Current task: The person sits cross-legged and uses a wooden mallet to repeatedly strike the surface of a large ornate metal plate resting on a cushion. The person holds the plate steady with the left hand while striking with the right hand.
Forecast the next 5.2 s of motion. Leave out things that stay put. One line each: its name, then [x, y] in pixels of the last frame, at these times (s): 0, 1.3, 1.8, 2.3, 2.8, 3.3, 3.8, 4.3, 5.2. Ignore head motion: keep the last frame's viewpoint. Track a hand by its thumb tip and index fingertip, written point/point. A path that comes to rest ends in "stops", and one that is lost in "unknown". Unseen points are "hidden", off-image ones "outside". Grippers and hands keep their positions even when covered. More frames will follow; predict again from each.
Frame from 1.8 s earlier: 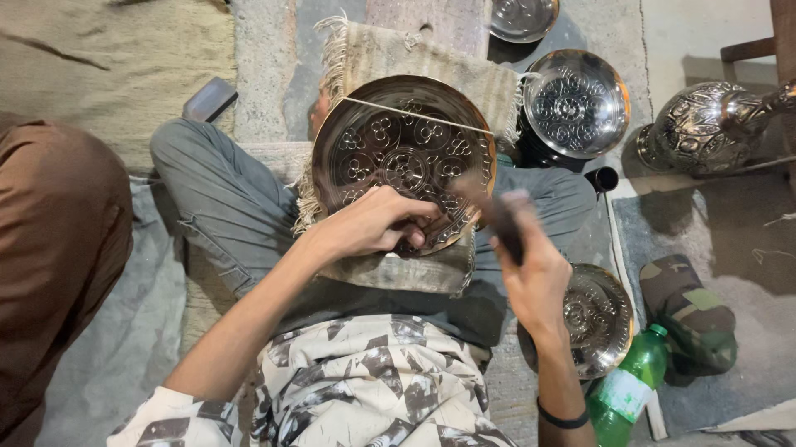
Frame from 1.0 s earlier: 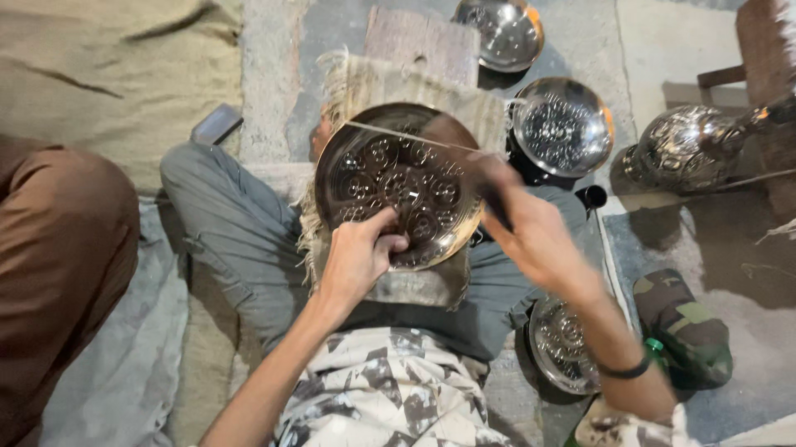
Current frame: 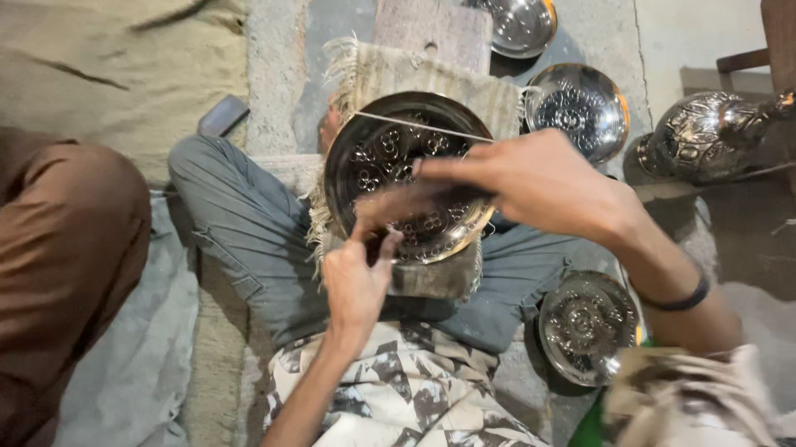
dark wooden mallet stick: [413, 200] [552, 146] [421, 0] [386, 26] [387, 42] [536, 123] [556, 127] [603, 204] [556, 188]
small metal chisel: [377, 241] [313, 156] hidden hidden hidden [375, 105] [327, 118] [433, 216] [443, 225]
white string: [423, 127] [423, 127] [441, 126] [456, 126] [471, 126] [440, 118] [415, 156] stops
left hand: [389, 241]/[372, 221] [328, 175]/[309, 148] [393, 116]/[424, 78] [396, 136]/[429, 97] [404, 149]/[448, 102] [358, 132]/[375, 90] [322, 141]/[324, 108] [429, 235]/[449, 200] [431, 239]/[449, 215]
right hand: [507, 188]/[418, 163] [499, 189]/[526, 169] [406, 49]/[422, 6] [385, 79]/[389, 14] [406, 90]/[386, 48] [507, 174]/[521, 134] [497, 157]/[531, 136] [552, 203]/[585, 193] [515, 227]/[531, 191]

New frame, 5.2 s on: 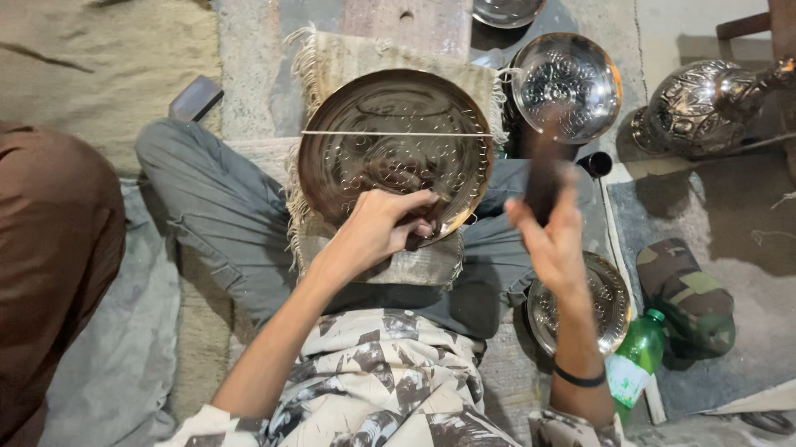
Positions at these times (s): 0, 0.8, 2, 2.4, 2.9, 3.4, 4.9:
dark wooden mallet stick: [545, 168] [512, 212] [431, 192] [464, 113] [470, 207] [474, 225] [448, 122]
small metal chisel: [429, 209] [428, 213] [386, 218] [390, 206] [421, 213] [426, 217] [386, 204]
left hand: [417, 223]/[435, 198] [402, 228]/[436, 206] [382, 230]/[397, 194] [389, 224]/[397, 194] [402, 227]/[432, 206] [395, 237]/[439, 216] [381, 221]/[386, 196]
right hand: [503, 209]/[519, 171] [503, 238]/[527, 198] [491, 182]/[439, 144] [472, 164]/[458, 114] [492, 225]/[502, 167] [489, 244]/[508, 200] [476, 177]/[440, 127]

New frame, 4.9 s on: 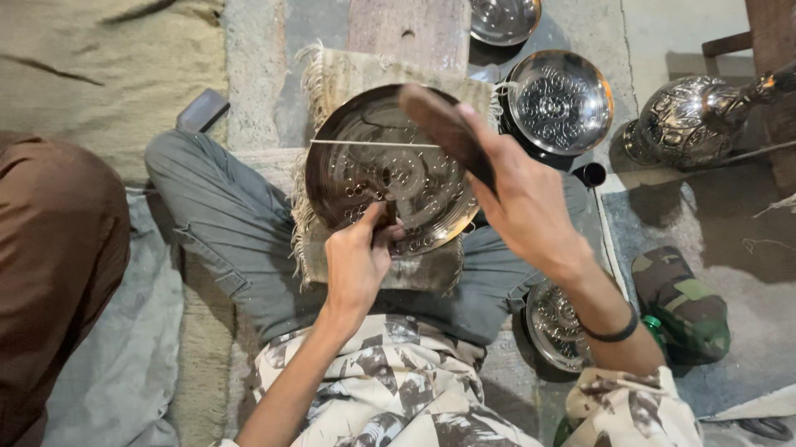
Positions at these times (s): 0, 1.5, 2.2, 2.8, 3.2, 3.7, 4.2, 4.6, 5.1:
dark wooden mallet stick: [448, 134] [521, 202] [499, 224] [522, 227] [471, 230] [460, 148] [432, 129] [505, 211] [464, 242]
small metal chisel: [387, 214] [410, 212] [420, 221] [426, 220] [422, 224] [392, 212] [383, 215] [409, 218] [420, 229]
left hand: [382, 230]/[387, 206] [404, 230]/[416, 208] [387, 242]/[427, 218] [385, 241]/[423, 217] [383, 242]/[428, 217] [375, 231]/[394, 200] [371, 239]/[381, 205] [396, 234]/[417, 208] [387, 246]/[418, 232]
right hand: [475, 186]/[440, 139] [507, 218]/[527, 202] [493, 252]/[518, 200] [500, 258]/[528, 211] [485, 260]/[497, 215] [505, 200]/[463, 149] [489, 188]/[448, 140] [497, 245]/[499, 197] [488, 279]/[488, 227]

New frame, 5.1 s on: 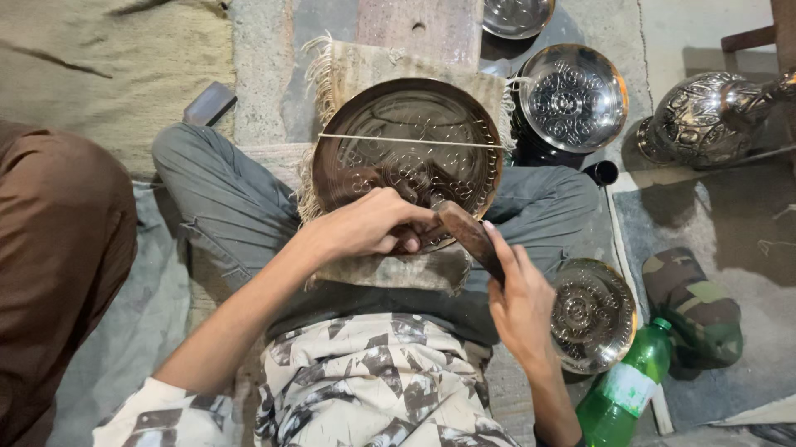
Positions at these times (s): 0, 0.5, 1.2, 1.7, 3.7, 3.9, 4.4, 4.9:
dark wooden mallet stick: [471, 240] [523, 231] [480, 200] [416, 132] hidden [680, 399] [581, 238] [528, 163]
small metal chisel: [427, 226] [431, 227] [408, 215] [380, 208] [299, 194] [321, 198] [422, 202] [429, 202]
left hand: [393, 243]/[424, 229] [390, 248]/[442, 218] [384, 231]/[418, 201] [368, 234]/[376, 196] [319, 198]/[311, 188] [342, 204]/[334, 193] [435, 217]/[435, 192] [420, 217]/[437, 193]
right hand: [495, 278]/[496, 225] [505, 256]/[540, 214] [511, 237]/[499, 178] [495, 179]/[432, 143] unknown

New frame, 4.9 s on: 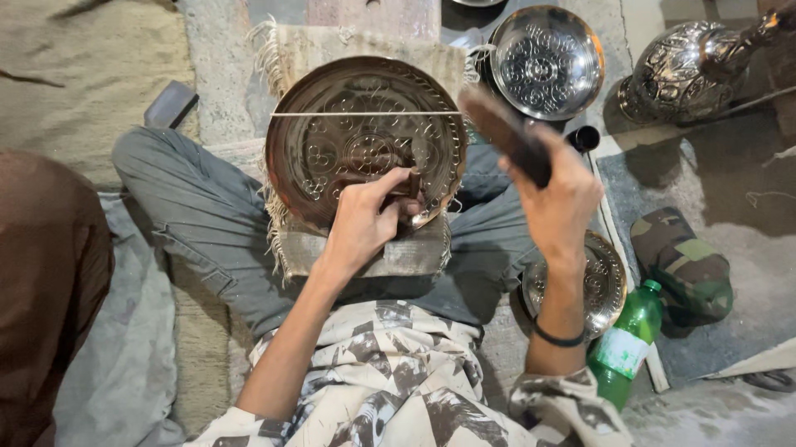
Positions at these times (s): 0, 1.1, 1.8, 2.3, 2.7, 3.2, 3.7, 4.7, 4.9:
dark wooden mallet stick: [505, 135] [481, 184] [531, 157] [468, 158] [437, 154] [422, 128] [523, 136] [496, 208] [530, 185]
small metal chisel: [408, 185] [429, 200] [420, 193] [420, 197] [401, 193] [392, 191] [423, 193] stops
left hand: [401, 202]/[415, 175] [413, 219]/[437, 194] [407, 207]/[423, 182] [408, 213]/[425, 182] [397, 207]/[406, 185] [395, 209]/[397, 187] [406, 214]/[424, 188] stops
right hand: [499, 165]/[533, 137] [507, 207]/[511, 164] [500, 194]/[526, 154] [490, 189]/[494, 139] [498, 166]/[458, 120] [494, 153]/[443, 107] [506, 191]/[506, 136] [492, 228]/[510, 194] [493, 206]/[514, 197]

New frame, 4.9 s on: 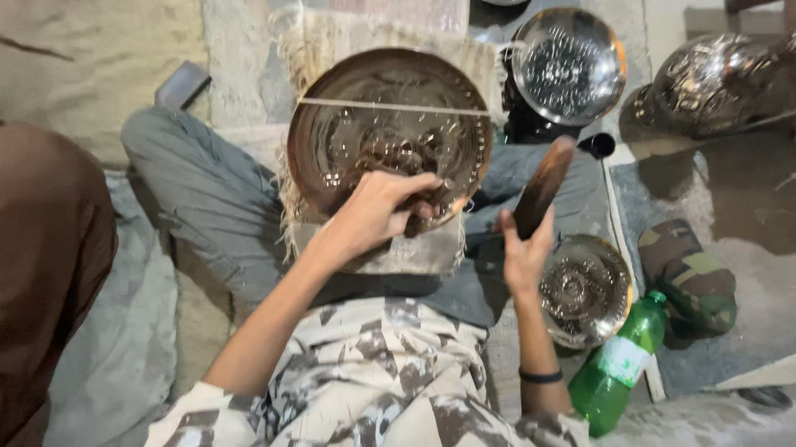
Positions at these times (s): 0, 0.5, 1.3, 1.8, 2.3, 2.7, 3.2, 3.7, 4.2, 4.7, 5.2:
dark wooden mallet stick: [542, 189] [491, 165] [414, 167] [511, 125] [480, 186] [524, 167] [512, 178] [444, 111] [394, 165] [453, 174] [520, 189]
small metal chisel: [437, 192] [427, 196] [398, 198] [418, 194] [428, 204] [429, 198] [426, 205] [404, 190] [383, 196] [410, 193] [424, 209]
left hand: [414, 209]/[438, 183] [406, 218]/[435, 184] [392, 211]/[405, 183] [399, 218]/[426, 181] [393, 225]/[434, 198] [407, 218]/[436, 191] [401, 222]/[436, 197] [385, 212]/[404, 179] [381, 212]/[392, 187] [402, 212]/[414, 190] [388, 227]/[432, 202]
right hand: [503, 207]/[525, 199] [496, 189]/[500, 153] [495, 180]/[434, 129] [490, 180]/[502, 121] [490, 218]/[500, 170] [488, 213]/[534, 156] [485, 207]/[502, 169] [482, 169]/[475, 104] [475, 178]/[406, 132] [492, 207]/[482, 144] [485, 220]/[508, 175]

